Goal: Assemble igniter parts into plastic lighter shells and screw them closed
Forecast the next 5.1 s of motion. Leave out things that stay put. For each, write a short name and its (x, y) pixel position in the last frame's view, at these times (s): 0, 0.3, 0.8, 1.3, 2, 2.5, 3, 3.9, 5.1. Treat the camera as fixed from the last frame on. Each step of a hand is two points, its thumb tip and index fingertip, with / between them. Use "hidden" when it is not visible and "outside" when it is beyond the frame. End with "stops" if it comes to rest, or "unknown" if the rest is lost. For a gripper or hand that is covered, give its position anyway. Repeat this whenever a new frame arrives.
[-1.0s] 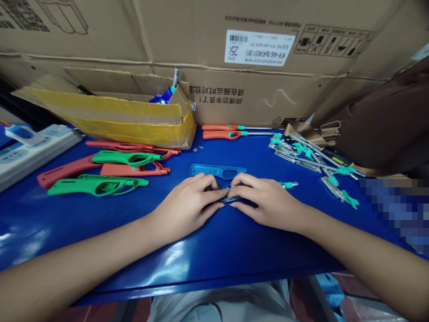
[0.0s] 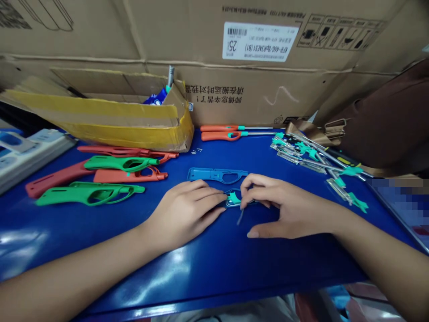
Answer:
small clear gas tank: (288, 157) (288, 157) (289, 156) (260, 168) (223, 184) (224, 195) (219, 196) (219, 197) (222, 198)
left hand: (222, 209)/(229, 200) (222, 207)/(230, 196) (216, 206)/(233, 198) (229, 207)/(233, 183) (222, 191)/(227, 181) (228, 199)/(229, 193) (225, 203)/(227, 193) (225, 202)/(229, 193) (228, 194)/(228, 202)
right hand: (250, 237)/(244, 215) (246, 215)/(242, 206) (285, 158)/(286, 154) (261, 171)/(259, 167) (239, 211)/(237, 208) (238, 202)/(243, 200) (240, 197)/(245, 198) (240, 197)/(245, 198) (241, 202)/(246, 202)

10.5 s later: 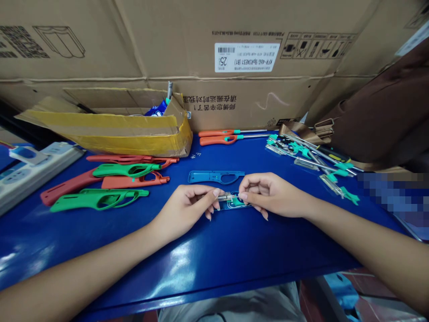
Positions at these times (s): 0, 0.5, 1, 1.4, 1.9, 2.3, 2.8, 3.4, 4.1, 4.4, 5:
left hand: (223, 193)/(222, 207) (223, 193)/(226, 203) (222, 193)/(224, 204) (222, 193)/(225, 205) (225, 193)/(226, 205) (223, 193)/(226, 206) (224, 195)/(226, 208) (228, 199)/(231, 198) (226, 198)/(230, 194) (227, 197)/(230, 192) (226, 194)/(228, 191)
right hand: (235, 203)/(242, 199) (236, 203)/(242, 199) (235, 203)/(242, 199) (234, 199)/(238, 201) (233, 203)/(238, 200) (233, 203)/(239, 201) (233, 201)/(238, 203) (234, 197)/(238, 198) (234, 195)/(239, 197) (231, 198)/(238, 196) (235, 191)/(238, 193)

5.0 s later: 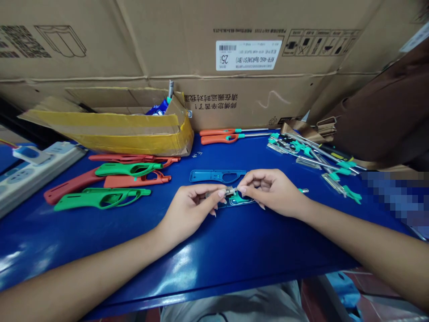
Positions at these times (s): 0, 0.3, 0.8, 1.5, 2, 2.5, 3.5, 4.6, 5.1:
small clear gas tank: (222, 192) (221, 193) (221, 192) (222, 194) (220, 194) (217, 201) (216, 204) hidden hidden
left hand: (228, 192)/(230, 190) (227, 193)/(231, 190) (229, 192)/(230, 189) (229, 194)/(232, 190) (227, 195)/(227, 191) (223, 205)/(227, 199) (218, 205)/(227, 202) (220, 209)/(233, 200) (219, 208)/(233, 201)
right hand: (237, 190)/(240, 192) (236, 193)/(241, 193) (236, 190)/(240, 190) (238, 188)/(239, 195) (243, 189)/(235, 184) (244, 204)/(233, 193) (242, 207)/(230, 193) (262, 196)/(262, 198) (256, 194)/(261, 196)

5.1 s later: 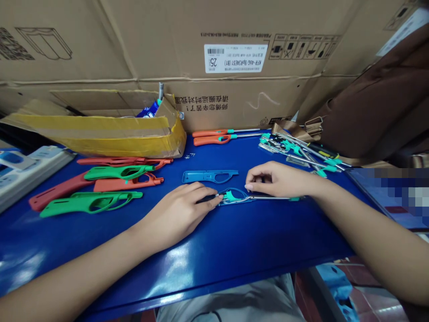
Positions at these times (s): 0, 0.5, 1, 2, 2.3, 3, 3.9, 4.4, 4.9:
blue lighter shell cover half: (210, 176) (210, 176) (210, 176) (210, 176) (210, 176) (215, 168) (220, 194) stops
left hand: (211, 208)/(225, 201) (208, 202)/(220, 195) (209, 202)/(222, 196) (213, 205)/(227, 199) (214, 204)/(226, 197) (206, 185)/(212, 173) (208, 203)/(213, 194) stops
right hand: (247, 193)/(252, 195) (253, 189)/(250, 195) (251, 190)/(255, 197) (244, 195)/(249, 194) (244, 193)/(249, 194) (244, 177)/(244, 178) (237, 201)/(229, 187) stops

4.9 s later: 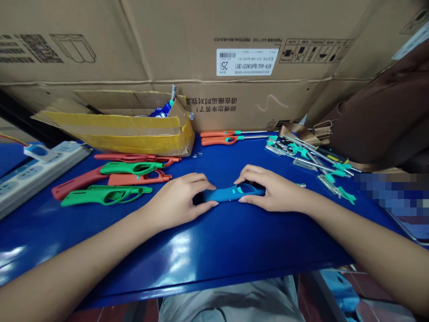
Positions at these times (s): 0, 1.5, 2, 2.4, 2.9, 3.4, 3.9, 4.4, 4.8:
blue lighter shell cover half: (227, 193) (227, 194) (227, 193) (227, 193) (228, 194) (228, 196) (228, 192) (227, 187) (227, 181)
blue lighter shell half with trigger and metal nozzle: (227, 199) (228, 199) (227, 199) (228, 198) (229, 200) (228, 201) (228, 197) (228, 192) (228, 186)
left hand: (215, 202)/(217, 192) (215, 203)/(217, 192) (216, 203)/(218, 191) (216, 203)/(217, 191) (216, 203)/(218, 192) (217, 204)/(219, 193) (217, 202)/(219, 190) (216, 195)/(218, 190) (215, 192)/(220, 184)
right hand: (241, 200)/(235, 187) (242, 202)/(236, 187) (242, 201)/(236, 186) (242, 199)/(237, 186) (242, 203)/(238, 188) (244, 204)/(240, 190) (247, 198)/(235, 187) (243, 194)/(238, 191) (251, 183)/(251, 181)

